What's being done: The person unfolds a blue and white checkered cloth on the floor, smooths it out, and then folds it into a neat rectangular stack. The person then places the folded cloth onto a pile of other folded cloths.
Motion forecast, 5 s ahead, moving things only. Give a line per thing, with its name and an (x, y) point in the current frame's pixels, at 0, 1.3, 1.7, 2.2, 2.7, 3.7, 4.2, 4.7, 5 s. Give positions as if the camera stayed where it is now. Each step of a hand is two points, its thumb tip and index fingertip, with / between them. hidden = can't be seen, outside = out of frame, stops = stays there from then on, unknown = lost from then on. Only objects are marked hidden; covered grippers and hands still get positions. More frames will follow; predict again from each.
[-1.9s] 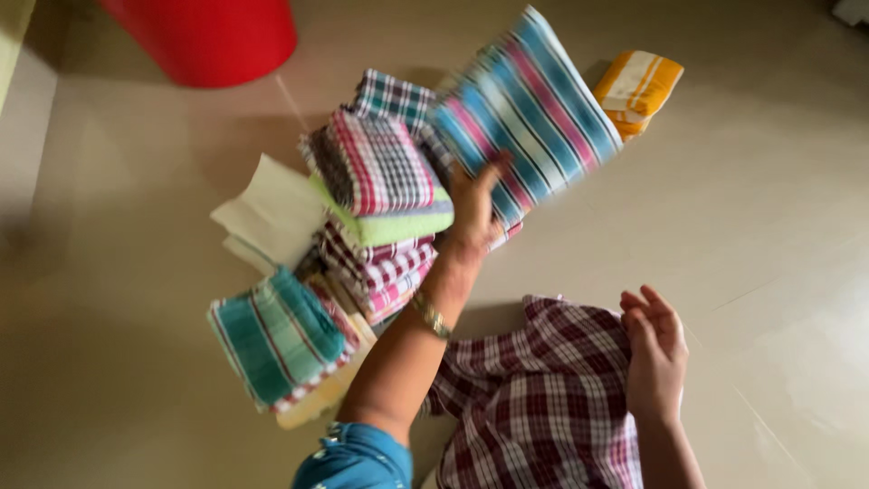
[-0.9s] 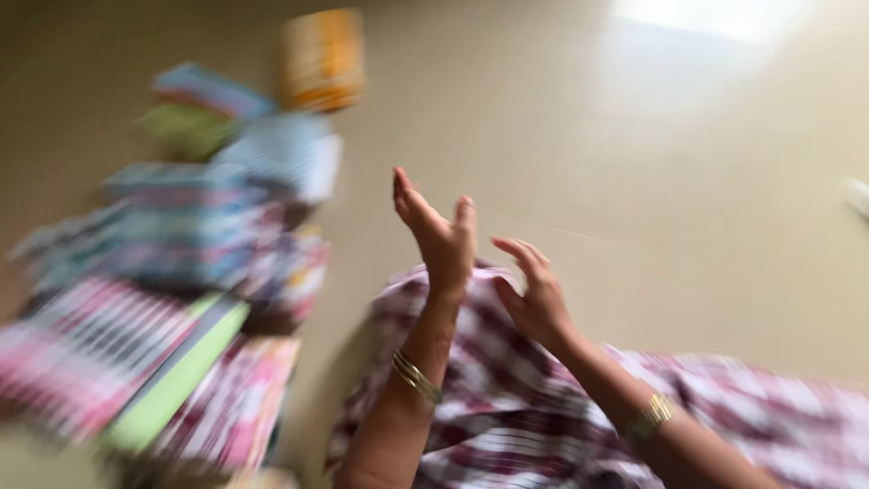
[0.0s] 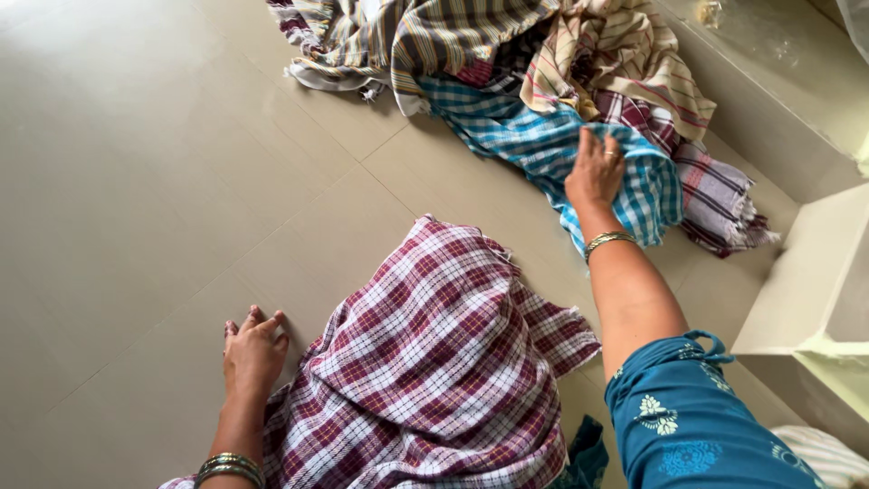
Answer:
blue and white checkered cloth: (563, 152) (130, 355) (54, 334) (181, 276) (170, 274) (283, 257) (203, 256) outside (35, 141)
left hand: (287, 337)/(278, 312) outside/(23, 360) outside (91, 355)/(105, 358) (248, 332)/(242, 329) outside outside outside outside
right hand: (578, 165)/(585, 125) (259, 317)/(232, 260) (283, 239)/(290, 230) (344, 184)/(341, 200) (259, 261)/(255, 273) unknown

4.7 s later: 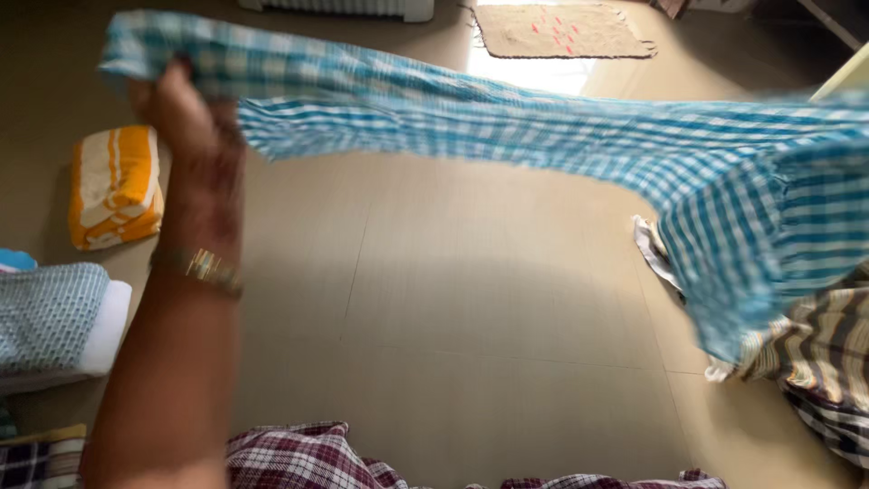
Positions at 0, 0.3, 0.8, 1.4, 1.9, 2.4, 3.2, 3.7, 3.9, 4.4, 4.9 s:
blue and white checkered cloth: (530, 136) (504, 185) (478, 279) (456, 301) (451, 306) (454, 302) (453, 319) (453, 308) (463, 308) (454, 307) (445, 306)
left hand: (174, 52)/(156, 28) (237, 262)/(159, 246) (267, 359)/(242, 353) (291, 356)/(271, 326) (301, 362)/(270, 327) (302, 359)/(274, 326) (282, 361)/(262, 335) (281, 360)/(262, 330) (283, 361)/(262, 332) stops
right hand: outside (836, 264)/(824, 256) (756, 335)/(750, 337) (385, 353)/(384, 325) (325, 355)/(347, 321) (526, 339)/(558, 319) (285, 374)/(284, 338) (518, 289)/(538, 267) (531, 278)/(549, 258) (453, 354)/(465, 317) (563, 354)/(583, 321)

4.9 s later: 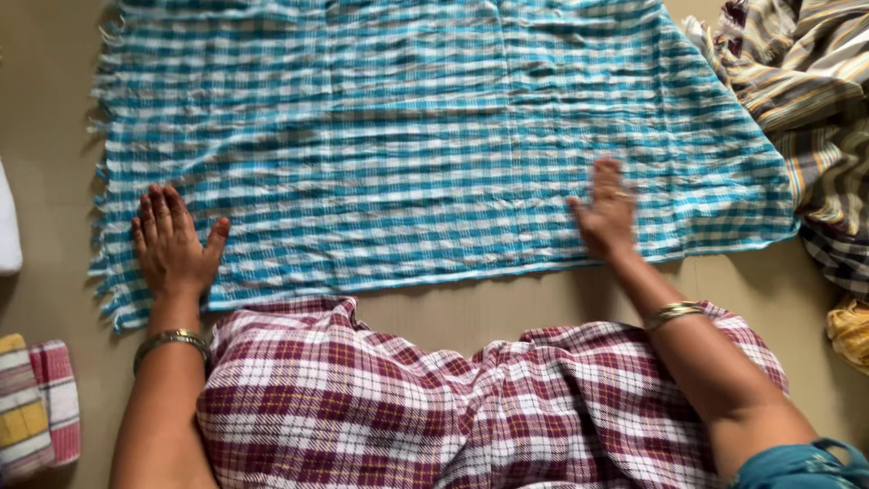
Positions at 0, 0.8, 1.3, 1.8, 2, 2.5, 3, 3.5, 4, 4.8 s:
blue and white checkered cloth: (434, 143) (408, 161) (388, 153) (358, 151) (345, 156) (424, 148) (395, 154) (387, 157) (391, 160) (369, 165)
left hand: (224, 221)/(166, 185) (153, 217)/(125, 212) (475, 242)/(475, 186) (473, 249)/(450, 179) (467, 248)/(444, 181) (477, 247)/(457, 173) (435, 267)/(410, 175) (406, 208)/(400, 154) (434, 235)/(403, 149) (432, 256)/(402, 162)
right hand: (573, 199)/(600, 159) (744, 194)/(736, 192) (724, 211)/(718, 216) (470, 118)/(461, 119) (348, 240)/(336, 228) (620, 138)/(613, 129) (761, 222)/(801, 241) (405, 197)/(416, 156) (667, 183)/(707, 171) (576, 174)/(564, 160)

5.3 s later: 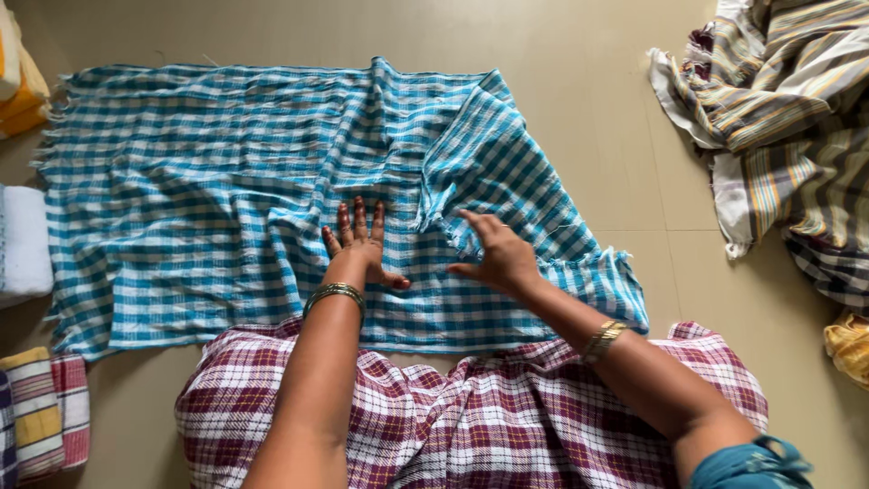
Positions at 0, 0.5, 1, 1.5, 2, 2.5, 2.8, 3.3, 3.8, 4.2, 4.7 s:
blue and white checkered cloth: (339, 211) (350, 211) (367, 208) (378, 206) (381, 199) (379, 197) (365, 204) (379, 201) (389, 206) (387, 194) (360, 229)
left hand: (408, 289)/(377, 204) (410, 289)/(377, 203) (410, 287)/(380, 202) (414, 283)/(383, 197) (418, 272)/(373, 193) (419, 259)/(370, 188) (421, 257)/(371, 188) (421, 258)/(375, 192) (516, 325)/(522, 287) (399, 271)/(406, 259) (451, 285)/(449, 274)
right hand: (454, 265)/(465, 218) (697, 140)/(710, 127) (446, 236)/(453, 195) (624, 199)/(661, 179) (593, 148)/(606, 127) (652, 252)/(667, 277) (654, 233)/(655, 239) (761, 230)/(778, 225) (768, 238)/(794, 222) (809, 273)/(804, 271) (485, 304)/(482, 269)

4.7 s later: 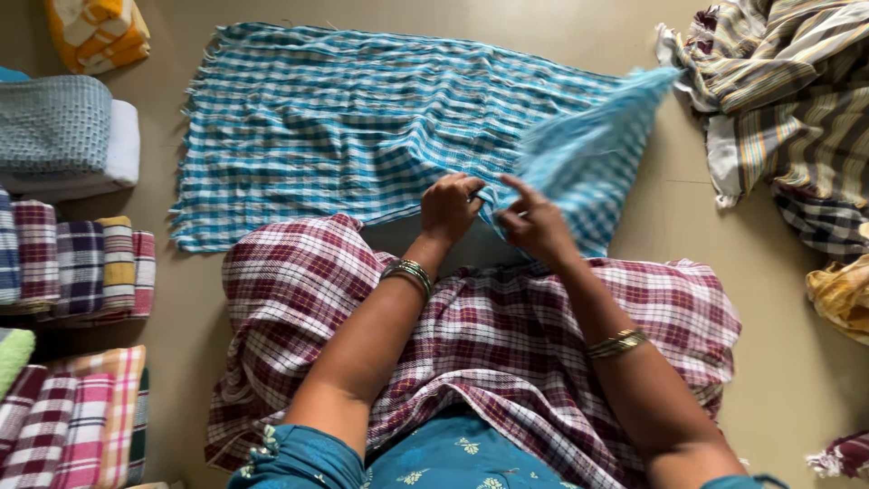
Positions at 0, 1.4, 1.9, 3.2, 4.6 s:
blue and white checkered cloth: (414, 136) (467, 145) (430, 194) (477, 189) (500, 188)
left hand: (483, 194)/(482, 185) (267, 137)/(266, 130) (196, 117)/(210, 115) (513, 197)/(511, 172) (493, 254)/(492, 239)
right hand: (510, 208)/(510, 179) (674, 168)/(666, 158) (515, 260)/(492, 240) (526, 210)/(524, 196) (631, 150)/(624, 137)

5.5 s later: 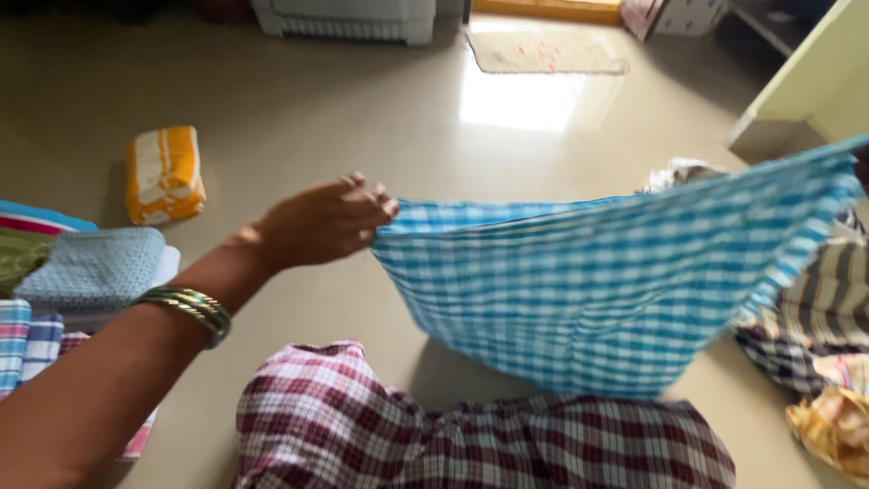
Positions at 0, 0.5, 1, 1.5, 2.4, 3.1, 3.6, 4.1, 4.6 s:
blue and white checkered cloth: (597, 278) (567, 261) (541, 89) (507, 237) (494, 269) (496, 273) (498, 284) (504, 295) (491, 285)
left hand: (376, 227)/(366, 217) (346, 122)/(336, 102) (332, 37)/(325, 12) (360, 327)/(370, 309) (371, 340)/(363, 331) (382, 358)/(386, 293) (393, 349)/(390, 292) (411, 264)/(397, 243) (403, 258)/(384, 232)
right hand: (816, 157)/(808, 149) (760, 165)/(743, 167) (750, 72)/(736, 74) (642, 314)/(638, 314) (616, 354)/(619, 349) (402, 311)/(411, 280) (591, 303)/(616, 287) (516, 282)/(523, 265) (458, 257)/(469, 228)

